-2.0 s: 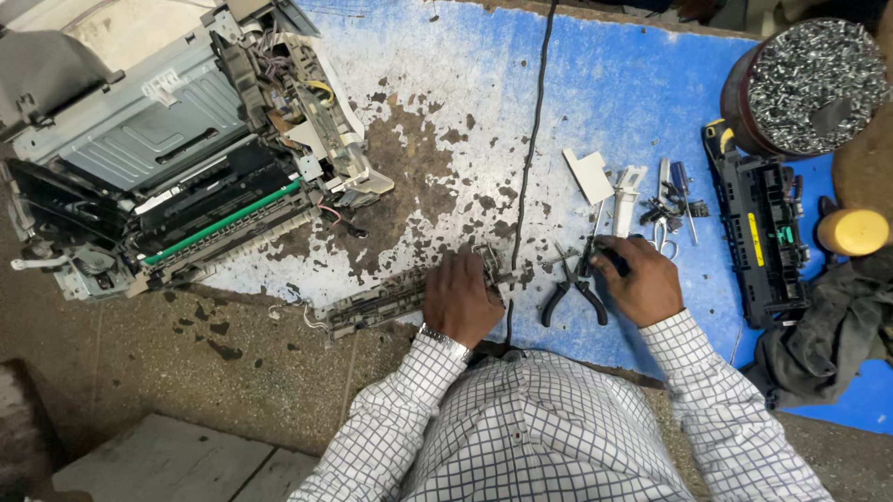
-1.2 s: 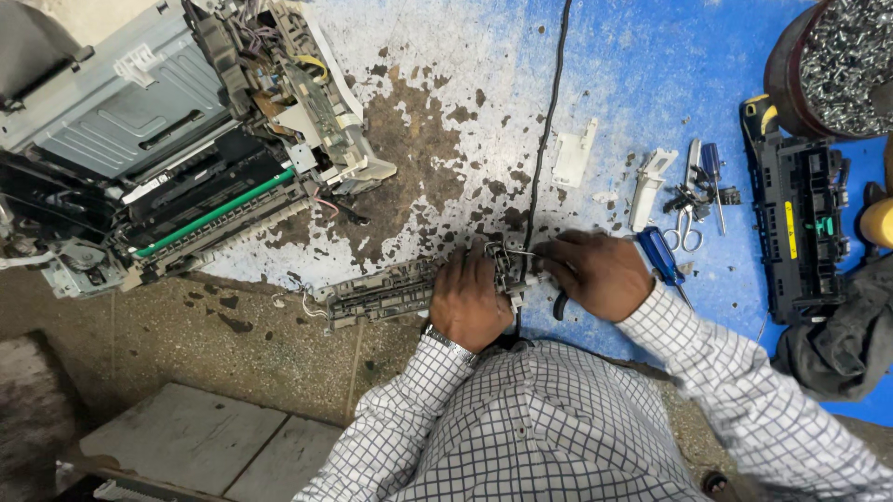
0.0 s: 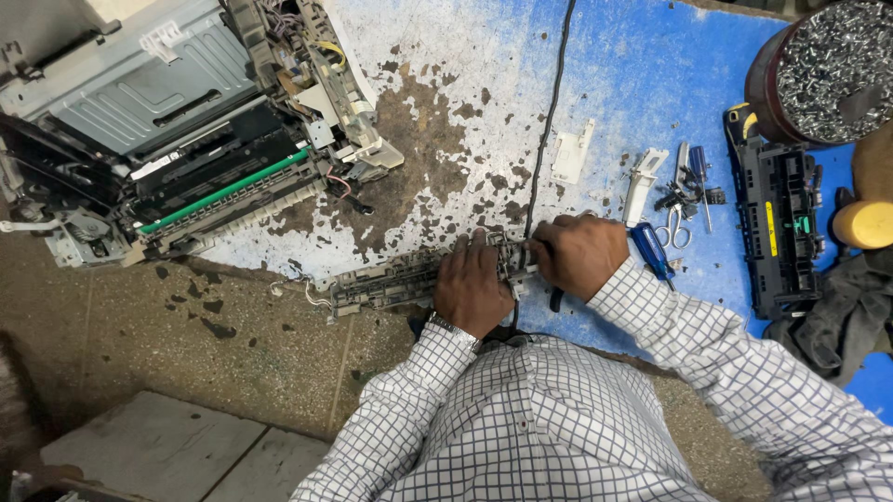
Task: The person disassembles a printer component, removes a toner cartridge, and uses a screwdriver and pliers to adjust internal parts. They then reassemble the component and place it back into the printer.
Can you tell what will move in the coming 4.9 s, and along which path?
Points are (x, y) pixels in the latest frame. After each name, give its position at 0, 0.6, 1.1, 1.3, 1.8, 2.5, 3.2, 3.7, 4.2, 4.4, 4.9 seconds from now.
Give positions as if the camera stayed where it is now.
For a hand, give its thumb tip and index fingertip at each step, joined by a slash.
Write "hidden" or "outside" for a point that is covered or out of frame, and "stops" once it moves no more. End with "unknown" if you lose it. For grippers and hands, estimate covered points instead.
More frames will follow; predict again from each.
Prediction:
long printer fuser assembly with black roller: (426, 276) (419, 281) (426, 280) (427, 278) (429, 276) (432, 228) (427, 252) stops
small dark-handled screwdriver: (527, 244) hidden hidden hidden (521, 219) (633, 273) (608, 271) stops
left hand: (489, 279)/(485, 256) (496, 278)/(488, 258) (497, 275)/(489, 257) (497, 274)/(490, 253) (497, 273)/(492, 256) (511, 194)/(493, 195) (314, 233)/(305, 226) (351, 211)/(334, 201) (357, 220)/(340, 227) (345, 223)/(324, 226) (304, 267)/(289, 247)
right hand: (532, 240)/(544, 242) (526, 251)/(539, 251) (531, 258)/(533, 234) (532, 238)/(528, 233) (522, 215)/(515, 214) (614, 276)/(630, 261) (574, 277)/(583, 270) (566, 306)/(574, 295) (460, 318)/(458, 302) (478, 323)/(478, 306) (476, 329)/(477, 310)

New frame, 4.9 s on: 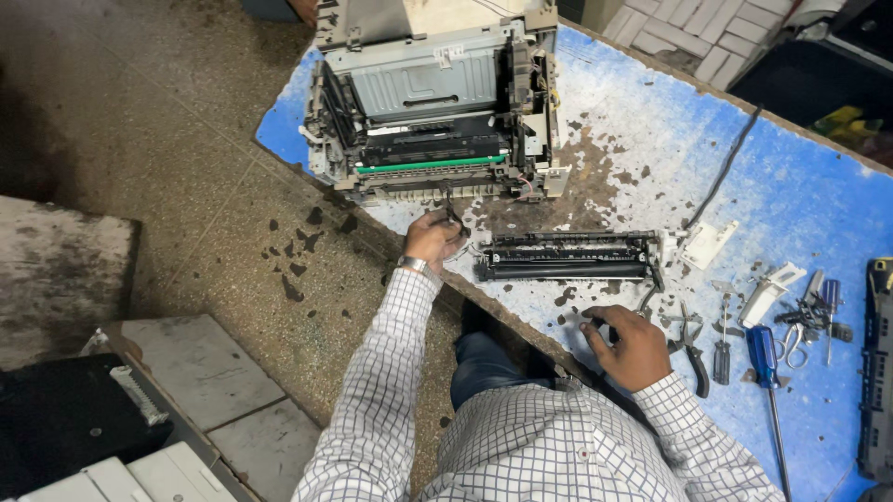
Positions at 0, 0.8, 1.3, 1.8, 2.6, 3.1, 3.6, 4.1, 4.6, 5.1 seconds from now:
long printer fuser assembly with black roller: (569, 258) (569, 258) (566, 244) (566, 245) (572, 246) (557, 243) (565, 245) (570, 240) (565, 239) (574, 244)
left hand: (458, 227)/(447, 211) (501, 292)/(501, 294) (484, 248)/(484, 237) (489, 246)/(487, 242) (499, 250)/(495, 241) (472, 266)/(466, 238) (491, 268)/(489, 248) (494, 266)/(489, 247) (492, 264)/(485, 245) (449, 275)/(438, 267)
right hand: (587, 329)/(593, 315) (504, 313)/(504, 284) (502, 272)/(510, 261) (499, 258)/(510, 248) (487, 261)/(496, 246) (515, 276)/(532, 245) (503, 268)/(505, 221) (513, 269)/(509, 221) (558, 278)/(576, 257) (696, 328)/(715, 319)

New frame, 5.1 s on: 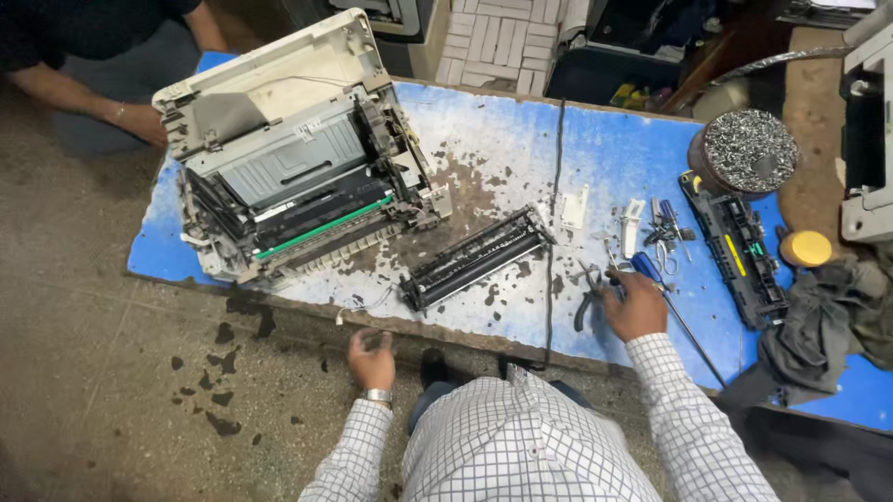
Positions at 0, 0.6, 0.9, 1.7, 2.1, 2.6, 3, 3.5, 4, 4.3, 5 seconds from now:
long printer fuser assembly with black roller: (476, 259) (476, 259) (476, 259) (476, 259) (476, 259) (476, 259) (485, 253) (493, 250) (492, 253) stops
left hand: (390, 333)/(377, 329) (508, 362)/(503, 355) (541, 358)/(538, 341) (430, 350)/(426, 331) (415, 332)/(413, 324) (411, 320)/(415, 317) (419, 304)/(417, 301) (423, 300)/(420, 294) (425, 296)/(420, 291) (415, 298)/(410, 293) (423, 299)/(419, 296)
right hand: (604, 290)/(613, 277) (596, 264)/(599, 259) (546, 339)/(539, 327) (444, 354)/(425, 329) (428, 337)/(419, 306) (455, 308)/(458, 282) (445, 309)/(429, 254) (443, 297)/(433, 250) stops

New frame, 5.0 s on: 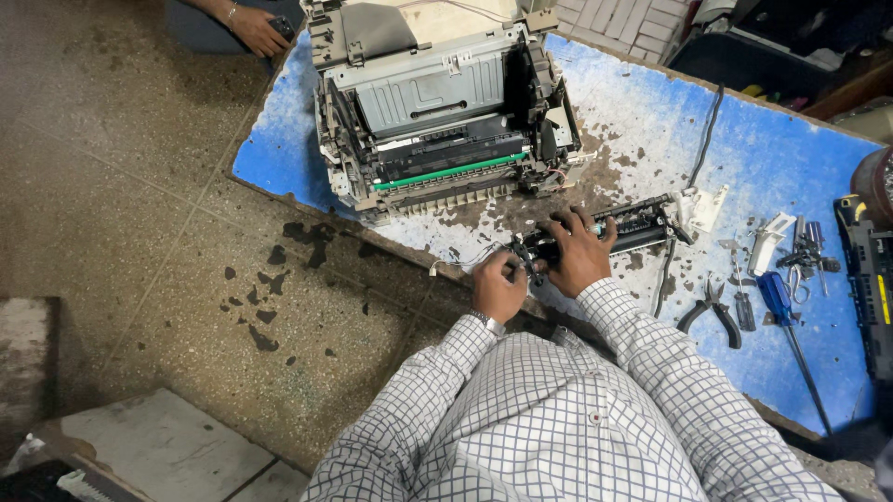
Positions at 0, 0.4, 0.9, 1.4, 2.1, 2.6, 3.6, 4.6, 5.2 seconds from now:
long printer fuser assembly with black roller: (597, 237) (603, 239) (595, 239) (602, 242) (592, 243) (589, 240) (579, 236) (597, 243) (597, 239)
small dark-handled screwdriver: (742, 300) (742, 300) (742, 300) (742, 300) (742, 300) (742, 300) (712, 288) (511, 254) (511, 257)
left hand: (522, 270)/(518, 265) (522, 262)/(518, 255) (518, 261)/(514, 260) (519, 258)/(509, 245) (517, 261)/(511, 253) (514, 256)/(502, 247) (510, 253)/(501, 244) (518, 257)/(514, 255) (521, 261)/(519, 256)
right hand: (539, 268)/(545, 224) (543, 268)/(546, 226) (545, 269)/(547, 224) (539, 271)/(548, 227) (548, 277)/(555, 229) (590, 275)/(602, 238) (689, 292)/(694, 276) (530, 270)/(550, 218) (531, 271)/(531, 233)

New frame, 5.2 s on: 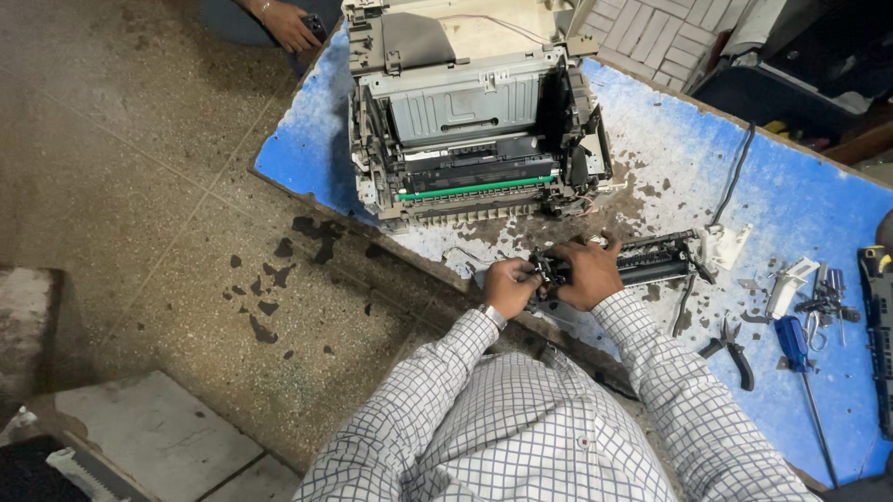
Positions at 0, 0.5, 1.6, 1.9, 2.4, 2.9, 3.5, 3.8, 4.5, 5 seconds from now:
long printer fuser assembly with black roller: (617, 264) (612, 264) (610, 259) (608, 262) (610, 255) (608, 252) stops
small dark-handled screwdriver: (527, 273) (509, 279) (536, 265) (528, 269) (531, 267) (526, 273) (509, 273) (523, 267) (528, 276) (528, 278)
left hand: (538, 280)/(536, 274) (511, 268)/(517, 268) (506, 273)/(525, 264) (504, 274)/(517, 265) (510, 284)/(503, 284) (513, 293)/(516, 273) (495, 275)/(503, 250) (505, 282)/(519, 263) (525, 297)/(529, 280) (525, 305)/(523, 275)
right hand: (550, 291)/(552, 253) (552, 288)/(556, 254) (557, 297)/(555, 269) (557, 295)/(558, 274) (557, 291)/(558, 269) (555, 287)/(556, 267) stops

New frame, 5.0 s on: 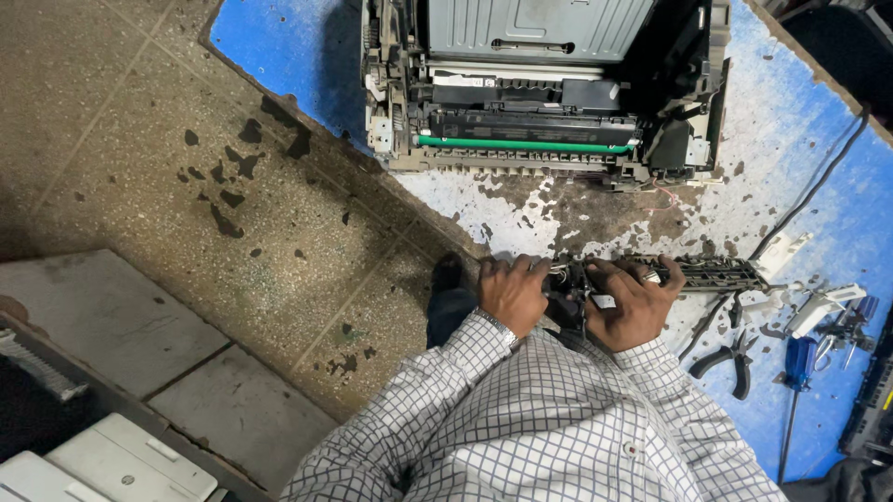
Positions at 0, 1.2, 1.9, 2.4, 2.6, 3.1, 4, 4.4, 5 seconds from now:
long printer fuser assembly with black roller: (656, 276) (667, 273) (678, 266) (712, 290) (712, 290) (712, 290) (678, 280) (666, 276) (653, 265)
small dark-handled screwdriver: (550, 268) (525, 252) (554, 241) (550, 248) (577, 318) (651, 368) hidden hidden hidden
left hand: (539, 298)/(544, 261) (508, 277)/(514, 250) (571, 257)/(571, 230) (566, 261)/(555, 234) (597, 310)/(598, 303) (667, 372)/(670, 350) (601, 289)/(573, 230) (589, 265)/(563, 214) (573, 245)/(548, 215)
right hand: (588, 297)/(592, 270) (594, 284)/(607, 250) (614, 259)/(616, 232) (703, 337)/(714, 325) (740, 387)/(753, 374) (764, 391)/(775, 374) (761, 316)/(798, 259) (762, 293)/(807, 241) (798, 341)/(825, 335)

